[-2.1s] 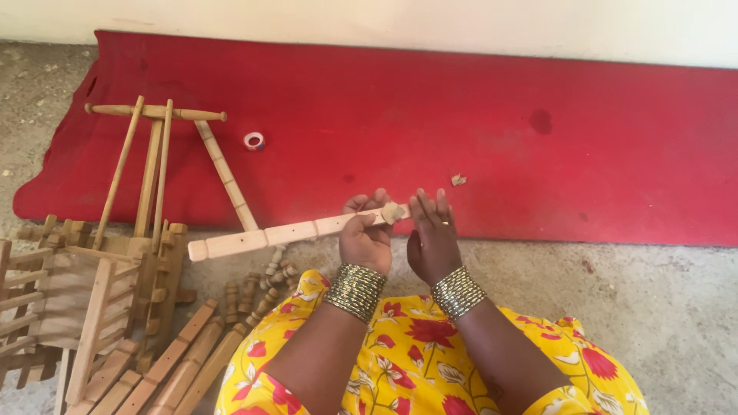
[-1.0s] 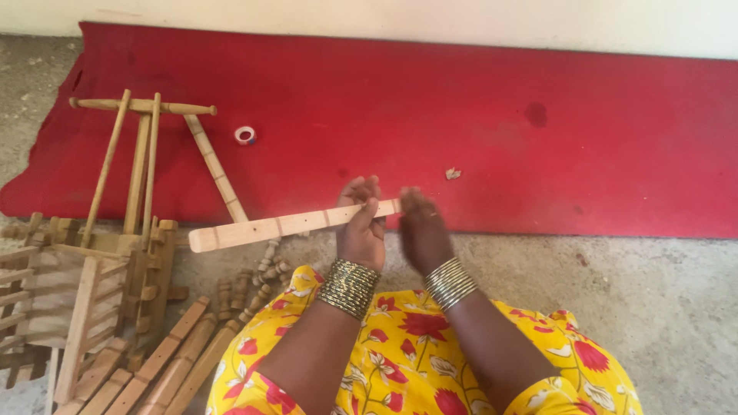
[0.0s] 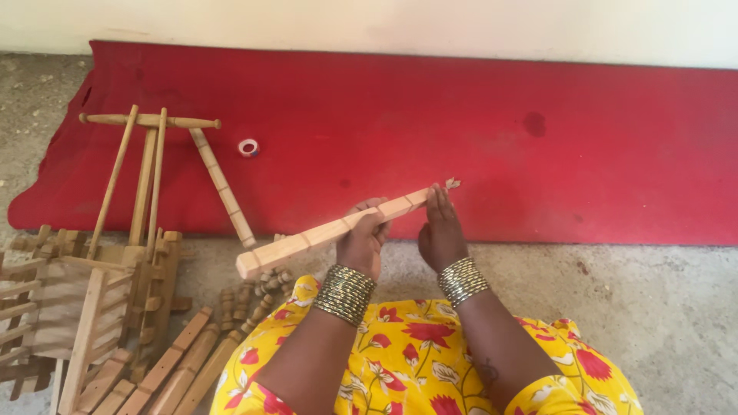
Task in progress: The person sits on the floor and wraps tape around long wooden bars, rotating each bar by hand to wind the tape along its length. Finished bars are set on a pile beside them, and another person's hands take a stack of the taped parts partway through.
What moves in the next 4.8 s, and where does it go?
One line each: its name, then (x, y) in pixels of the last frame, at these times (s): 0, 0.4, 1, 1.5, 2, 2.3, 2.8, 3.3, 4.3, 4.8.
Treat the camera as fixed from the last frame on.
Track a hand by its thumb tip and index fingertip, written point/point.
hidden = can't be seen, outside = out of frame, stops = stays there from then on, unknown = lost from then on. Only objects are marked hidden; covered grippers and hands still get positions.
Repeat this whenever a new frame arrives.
notched wooden bar: (346, 225) (348, 226) (343, 226) (345, 226) (296, 188) (277, 185) (336, 173) (383, 176) (374, 190) (418, 229)
left hand: (375, 213)/(376, 203) (376, 215)/(374, 205) (376, 220)/(373, 204) (374, 221)/(371, 212) (356, 202)/(359, 192) (339, 201)/(347, 189) (353, 196)/(363, 198) (377, 207)/(398, 214) (358, 201)/(389, 209) (411, 242)/(419, 240)
right hand: (428, 224)/(432, 189) (408, 236)/(397, 206) (403, 236)/(397, 205) (381, 242)/(393, 210) (403, 227)/(413, 204) (395, 238)/(393, 212) (379, 253)/(381, 201) (375, 249)/(380, 208) (367, 264)/(379, 209) (419, 210)/(424, 187)

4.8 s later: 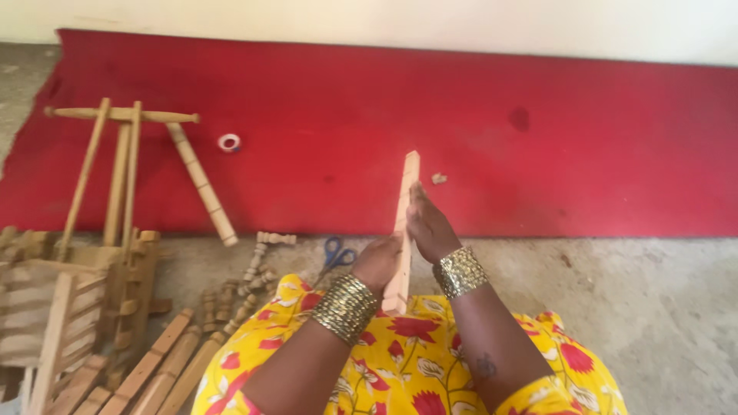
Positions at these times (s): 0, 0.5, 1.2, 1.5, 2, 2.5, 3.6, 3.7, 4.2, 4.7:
notched wooden bar: (405, 225) (374, 221) (369, 215) (373, 191) (345, 213) (345, 212) (364, 222) (365, 225) stops
left hand: (398, 238)/(406, 236) (364, 211)/(373, 222) (353, 204)/(372, 215) (385, 220)/(379, 196) (333, 195)/(341, 199) (327, 192)/(337, 193) (324, 226)/(354, 212) (325, 226)/(353, 214) (325, 228)/(354, 220) (326, 226)/(357, 221)
right hand: (406, 206)/(410, 183) (399, 232)/(387, 198) (395, 213)/(396, 193) (404, 211)/(404, 195) (363, 234)/(361, 202) (389, 227)/(393, 203) (405, 231)/(400, 190) (385, 245)/(383, 202) (406, 234)/(401, 195) (407, 231)/(411, 195)

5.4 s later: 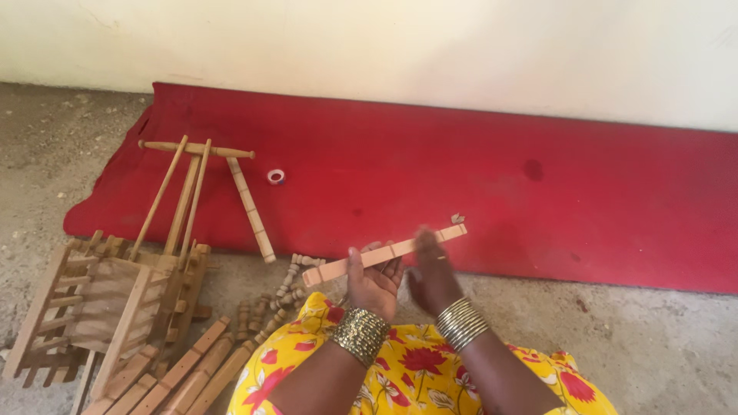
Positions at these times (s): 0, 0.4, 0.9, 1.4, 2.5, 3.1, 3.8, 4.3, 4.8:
notched wooden bar: (386, 252) (390, 249) (387, 254) (389, 257) (325, 253) (313, 216) (381, 213) (420, 250) (399, 233)
left hand: (350, 250)/(378, 247) (353, 247)/(378, 245) (365, 245)/(374, 249) (376, 250)/(378, 250) (360, 236)/(371, 237) (360, 233)/(368, 230) (375, 235)/(392, 245) (416, 267)/(429, 270) (401, 247)/(410, 258)
right hand: (414, 262)/(420, 230) (433, 254)/(446, 217) (424, 258)/(432, 223) (395, 272)/(398, 249) (422, 252)/(424, 238) (391, 271)/(397, 263) (382, 303)/(392, 245) (416, 262)/(432, 223) (434, 267)/(411, 231)

